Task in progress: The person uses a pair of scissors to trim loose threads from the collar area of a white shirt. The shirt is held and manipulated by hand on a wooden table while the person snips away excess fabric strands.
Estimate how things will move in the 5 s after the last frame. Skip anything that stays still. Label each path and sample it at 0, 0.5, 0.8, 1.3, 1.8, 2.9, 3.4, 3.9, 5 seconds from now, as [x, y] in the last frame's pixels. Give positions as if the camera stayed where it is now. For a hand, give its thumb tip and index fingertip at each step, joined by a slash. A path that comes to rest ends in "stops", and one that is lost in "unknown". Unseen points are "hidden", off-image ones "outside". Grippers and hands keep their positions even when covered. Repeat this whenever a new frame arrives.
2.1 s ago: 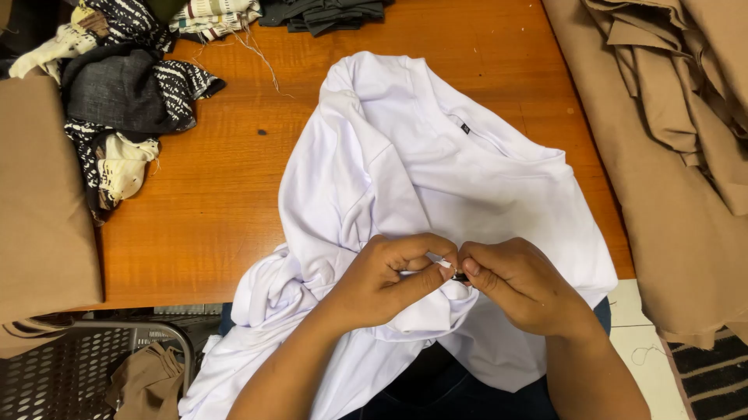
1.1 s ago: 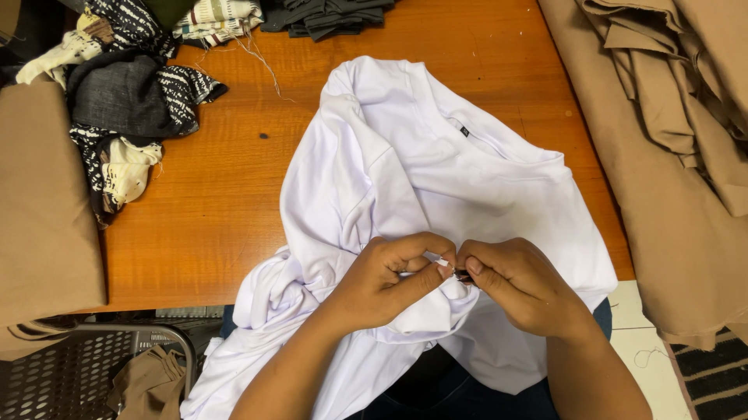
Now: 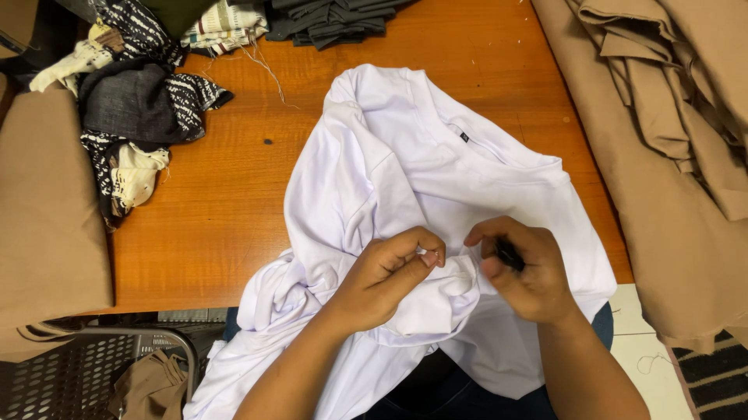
white shirt: [409, 219] [411, 228] [416, 255] [440, 270] [433, 214] [434, 197] [433, 210] [435, 210] [441, 217]
small black thread snips: [508, 253] [497, 257] [504, 252] [551, 236] [593, 12] [541, 46] [525, 66] [553, 51] [529, 67]
left hand: [434, 252]/[452, 259] [439, 288]/[466, 231] [425, 303]/[422, 224] [391, 374]/[371, 356] outside [367, 70]/[356, 15] [404, 113]/[412, 74] [412, 116]/[418, 84] [443, 97]/[446, 101]
right hand: [484, 259]/[469, 240] [478, 258]/[463, 248] [481, 257]/[482, 262] [522, 236]/[513, 236] outside [489, 62]/[498, 47] [480, 61]/[467, 25] [528, 37]/[517, 44] [472, 50]/[499, 29]

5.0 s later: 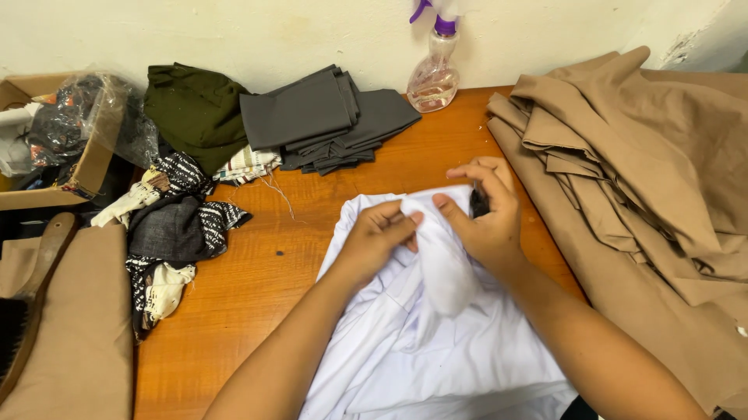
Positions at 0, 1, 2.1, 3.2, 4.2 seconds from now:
white shirt: [427, 321] [408, 311] [412, 309] [418, 312] [420, 310]
small black thread snips: [479, 202] [427, 272] [492, 232] [484, 233] [467, 237]
left hand: [420, 217]/[423, 220] [368, 189]/[350, 152] [358, 197]/[353, 167] [381, 187]/[407, 208] [406, 203]/[402, 202]
right hand: [435, 192]/[453, 176] [422, 252]/[410, 243] [489, 197]/[485, 226] [472, 196]/[459, 201] [448, 203]/[443, 206]

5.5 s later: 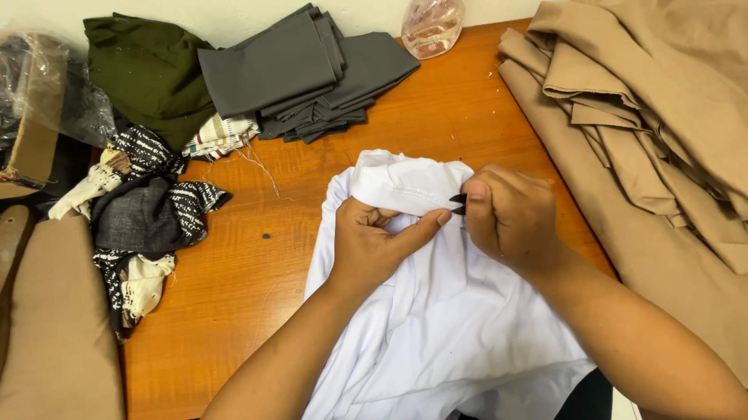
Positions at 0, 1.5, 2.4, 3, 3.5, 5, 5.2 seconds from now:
right hand: [480, 178]/[475, 211] [476, 176]/[487, 218] stops

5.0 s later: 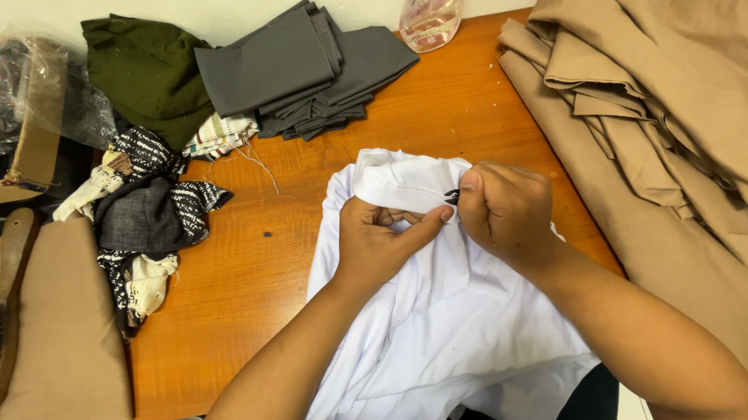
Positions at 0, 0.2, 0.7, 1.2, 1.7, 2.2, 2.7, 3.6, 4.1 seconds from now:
left hand: [443, 216]/[428, 200] [438, 215]/[425, 200] [435, 217]/[422, 202] [439, 215]/[427, 200] [438, 205]/[424, 191] [432, 213]/[419, 200] [440, 208]/[422, 199] [441, 206]/[416, 213] [433, 201]/[421, 226]

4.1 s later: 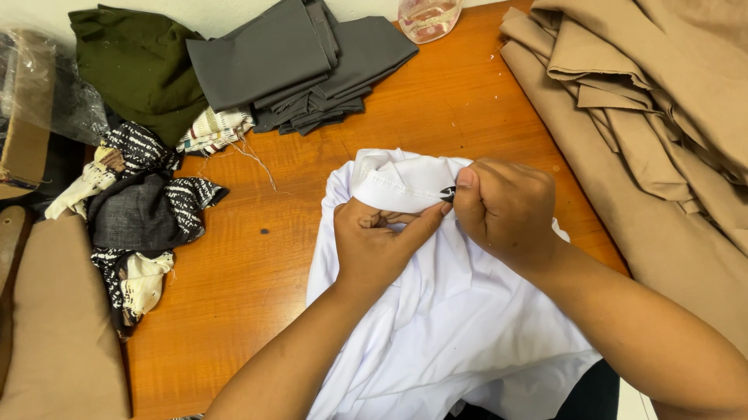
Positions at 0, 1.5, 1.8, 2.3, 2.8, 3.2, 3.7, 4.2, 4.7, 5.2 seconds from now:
small black thread snips: [450, 194] [521, 162] [490, 149] [474, 165] [478, 186] [487, 197] [496, 258] [504, 182] [506, 222] [503, 216]
left hand: [433, 197]/[421, 223] [405, 181]/[384, 174] [369, 178]/[354, 154] [336, 151]/[317, 119] [380, 160]/[287, 116] [369, 154]/[314, 139] [411, 174]/[444, 212] [336, 164]/[393, 144] [393, 188]/[401, 154] [334, 183]/[329, 225]
right hand: [466, 164]/[484, 208] [575, 124]/[504, 168] [457, 145]/[469, 163] [429, 181]/[466, 179] [417, 203]/[466, 198] [464, 163]/[480, 193] [483, 205]/[490, 233] [460, 145]/[499, 183] [481, 168]/[502, 219] [469, 161]/[500, 214]

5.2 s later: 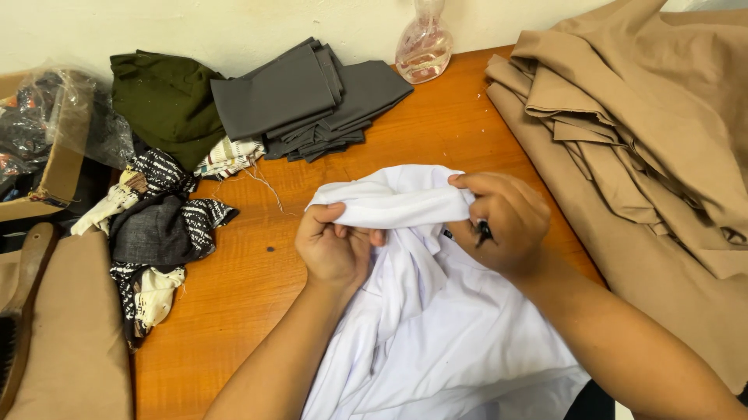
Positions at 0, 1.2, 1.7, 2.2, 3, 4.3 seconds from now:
small black thread snips: [483, 231] [463, 275] [455, 285] [456, 243] [464, 254] [476, 235]
left hand: [337, 204]/[331, 241] [386, 189]/[414, 241] [414, 203]/[429, 236] [356, 177]/[391, 179] [313, 179]/[386, 185] [307, 176]/[385, 187]
right hand: [453, 184]/[481, 229] [450, 229]/[459, 245] [440, 244]/[450, 258] [441, 201]/[456, 225] [446, 205]/[463, 234] [433, 200]/[466, 236]

